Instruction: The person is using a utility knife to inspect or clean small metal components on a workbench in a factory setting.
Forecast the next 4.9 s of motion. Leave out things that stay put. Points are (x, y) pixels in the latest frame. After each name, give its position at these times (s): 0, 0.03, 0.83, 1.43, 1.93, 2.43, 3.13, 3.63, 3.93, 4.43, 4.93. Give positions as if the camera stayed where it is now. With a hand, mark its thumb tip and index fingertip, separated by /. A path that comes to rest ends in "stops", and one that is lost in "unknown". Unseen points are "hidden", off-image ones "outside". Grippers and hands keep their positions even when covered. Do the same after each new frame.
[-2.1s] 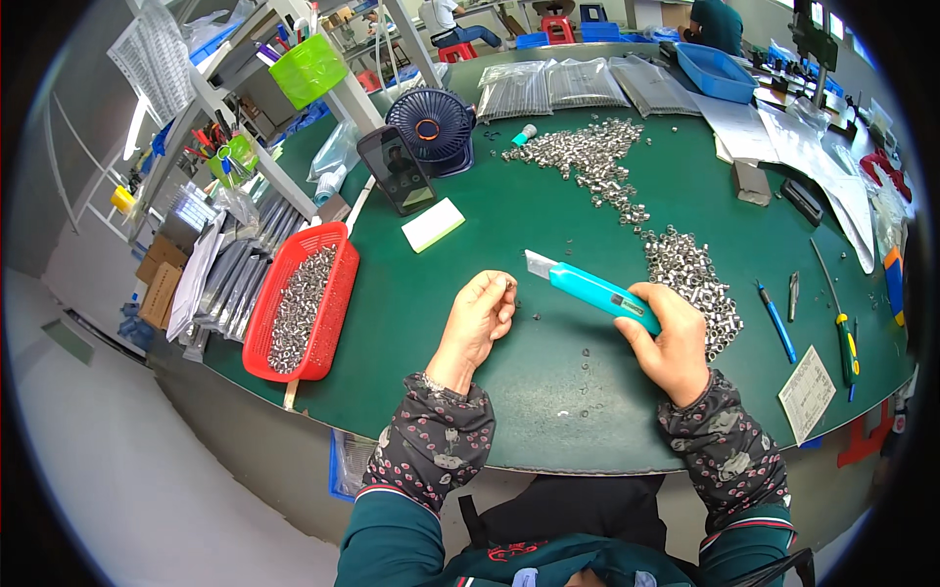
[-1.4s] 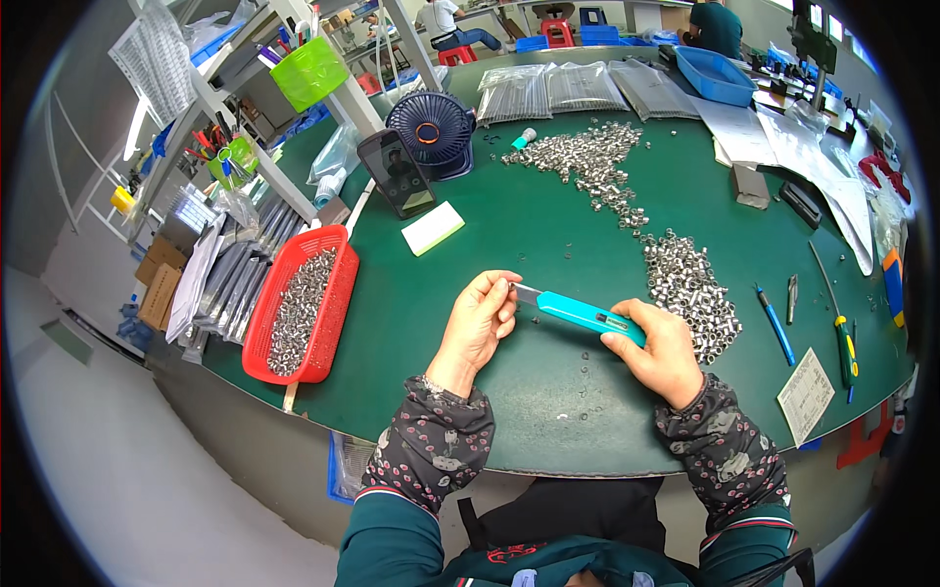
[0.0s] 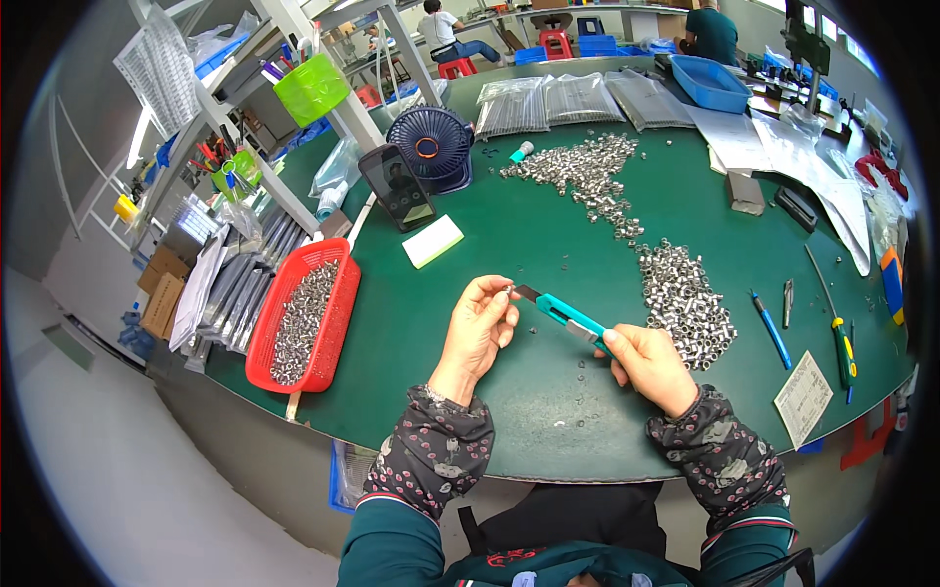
teal utility knife: (576, 321) (576, 321) (668, 226) (679, 209) (621, 268) (581, 327) (583, 326) (589, 316) (584, 321) stops
small silver metal ring: (510, 291) (510, 291) (491, 304) hidden hidden hidden hidden hidden hidden hidden hidden
small silver metal ring: hidden hidden hidden hidden (532, 304) (507, 293) (514, 303) (506, 294) (507, 296) stops
left hand: (503, 294)/(506, 283) (504, 294)/(507, 284) (489, 292)/(494, 292) (632, 356)/(633, 345) (525, 300)/(527, 296) (493, 289)/(506, 288) (503, 293)/(515, 301) (494, 289)/(510, 293) (494, 292)/(504, 289) (503, 296)/(510, 289) (507, 297)/(515, 293)
right hand: (608, 334)/(604, 361) (608, 334)/(604, 361) (682, 271)/(679, 268) (691, 257)/(676, 260) (639, 298)/(644, 293) (602, 347)/(614, 333) (606, 344)/(618, 328) (610, 339)/(623, 320) (606, 344)/(619, 326) (602, 349)/(614, 331) (606, 347)/(605, 349)

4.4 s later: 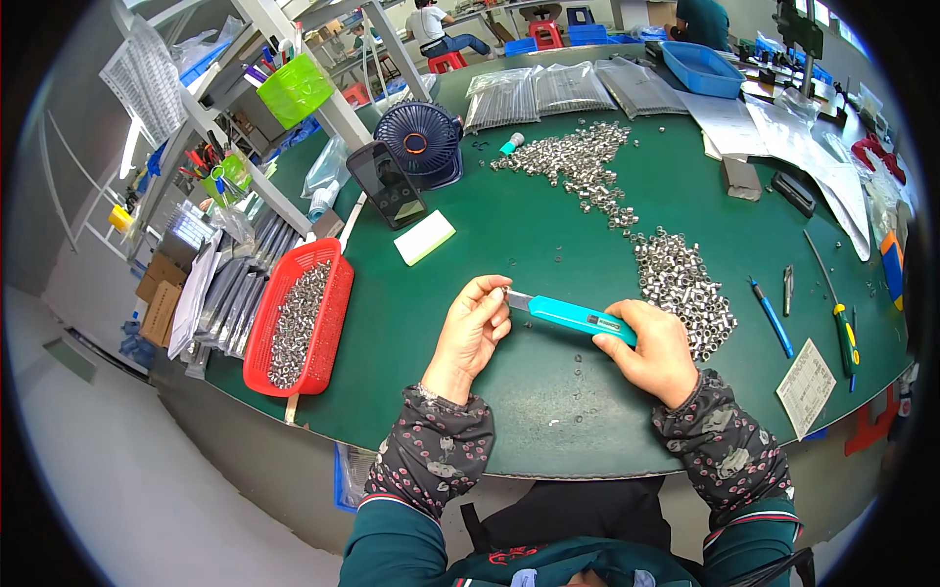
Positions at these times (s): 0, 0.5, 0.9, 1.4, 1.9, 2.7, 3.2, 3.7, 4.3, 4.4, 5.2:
teal utility knife: (579, 317) (576, 318) (578, 310) (580, 319) (589, 300) (578, 321) (577, 320) (578, 319) (576, 323) (575, 323) (585, 311)
small silver metal ring: (505, 291) (507, 292) (502, 290) (506, 291) (498, 286) (505, 294) (506, 300) (506, 301) (503, 308) (503, 310) (500, 290)
left hand: (497, 289)/(504, 282) (501, 290)/(509, 286) (498, 289)/(503, 285) (499, 288)/(506, 280) (490, 284)/(499, 281) (494, 286)/(503, 288) (494, 287)/(505, 295) (497, 286)/(507, 299) (495, 283)/(501, 311) (494, 285)/(497, 314) (488, 286)/(498, 288)
right hand: (600, 340)/(611, 322) (604, 338)/(604, 340) (603, 333)/(617, 315) (602, 338)/(609, 327) (612, 328)/(625, 308) (601, 340)/(608, 328) (601, 339)/(612, 319) stops

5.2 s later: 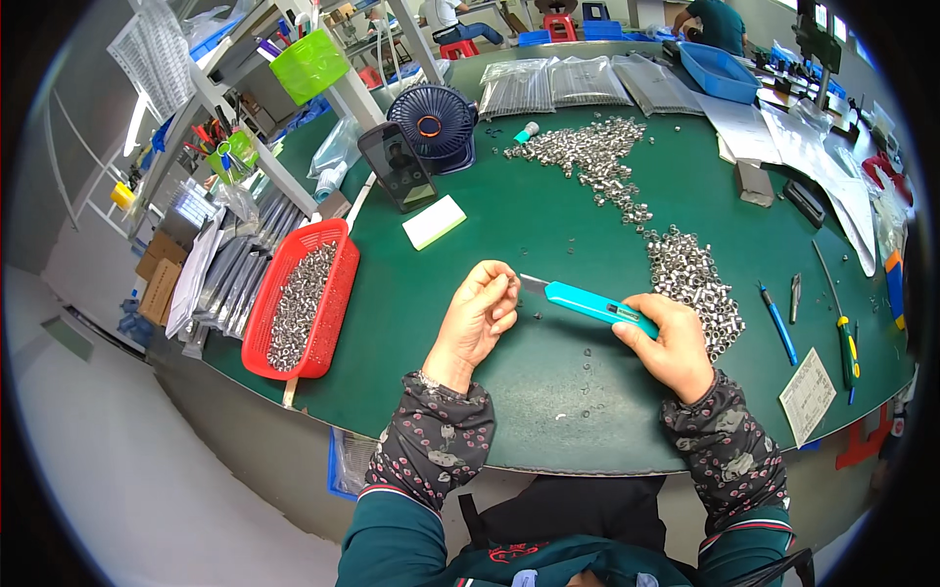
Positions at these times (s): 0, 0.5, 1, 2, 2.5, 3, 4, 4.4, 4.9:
teal utility knife: (596, 305) (593, 313) (617, 269) (593, 308) (617, 295) (593, 314) (590, 318) (607, 289) (612, 291)
left hand: (499, 275)/(509, 277) (510, 280)/(515, 279) (494, 266)/(502, 262) (505, 275)/(513, 277) (494, 268)/(508, 275) (498, 272)/(505, 279) (503, 277)/(505, 275) (497, 276)/(503, 276) (517, 284)/(520, 274)
right hand: (618, 329)/(627, 311) (615, 335)/(623, 320) (654, 303)/(658, 282) (619, 329)/(624, 305) (639, 318)/(647, 293) (617, 339)/(620, 312) (613, 339)/(617, 312) (632, 318)/(640, 294) (634, 316)/(642, 292)

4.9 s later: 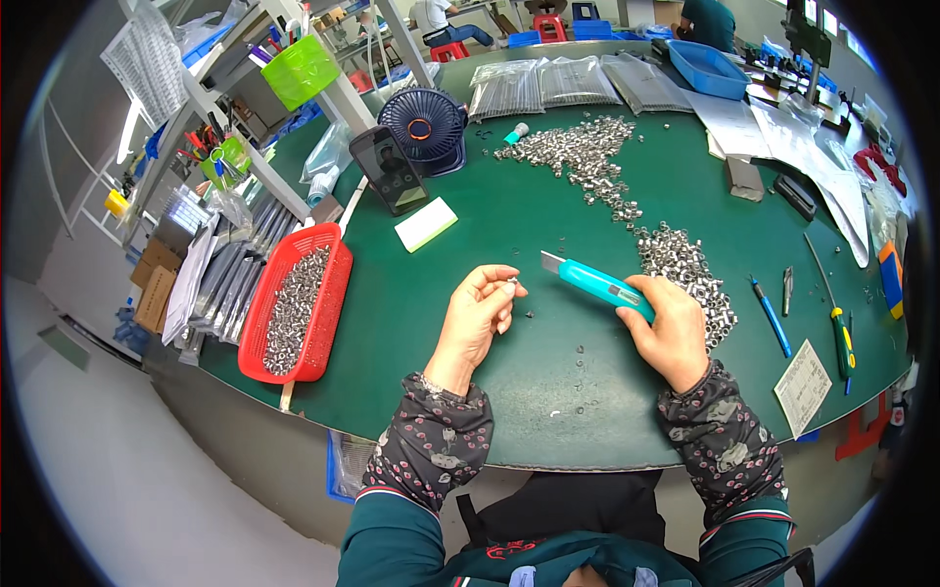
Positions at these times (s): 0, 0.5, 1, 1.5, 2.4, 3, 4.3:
teal utility knife: (604, 288) (684, 198) (707, 189) (596, 281) (589, 291) (604, 287) (585, 307)
small silver metal ring: hidden hidden hidden (590, 313) (587, 328) (534, 284) (513, 281)
left hand: (509, 283)/(512, 273) (523, 292)/(517, 280) (639, 351)/(643, 338) (585, 312)/(578, 309) (571, 330)/(572, 301) (525, 283)/(527, 279) (499, 267)/(510, 279)
right hand: (627, 313)/(634, 288) (693, 241)/(696, 226) (711, 230)/(710, 220) (598, 320)/(588, 322) (592, 333)/(588, 329) (606, 323)/(611, 320) (607, 328)/(622, 310)

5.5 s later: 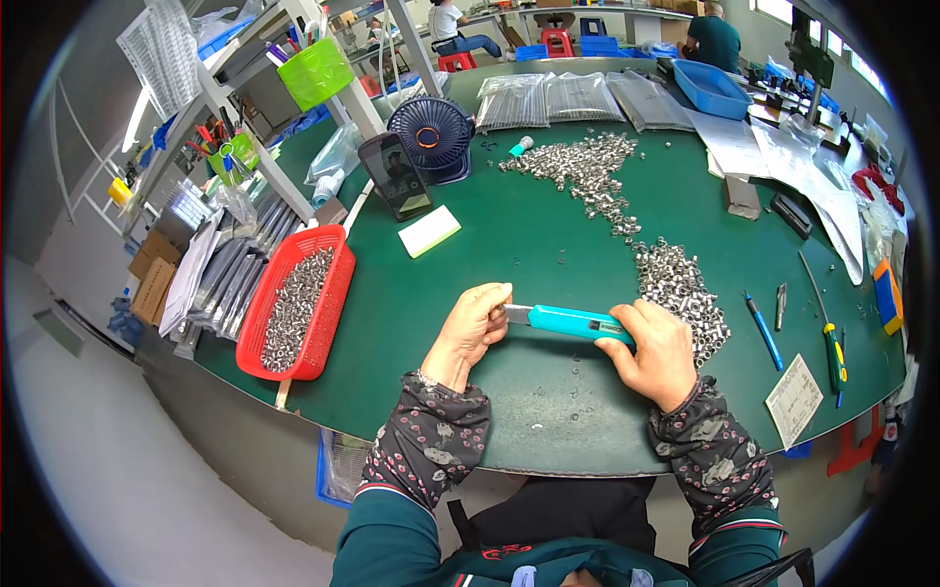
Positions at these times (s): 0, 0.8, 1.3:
small silver metal ring: (507, 304) (510, 282) (508, 279)
left hand: (505, 283)/(496, 309) (497, 273)/(504, 287) (499, 279)/(505, 273)

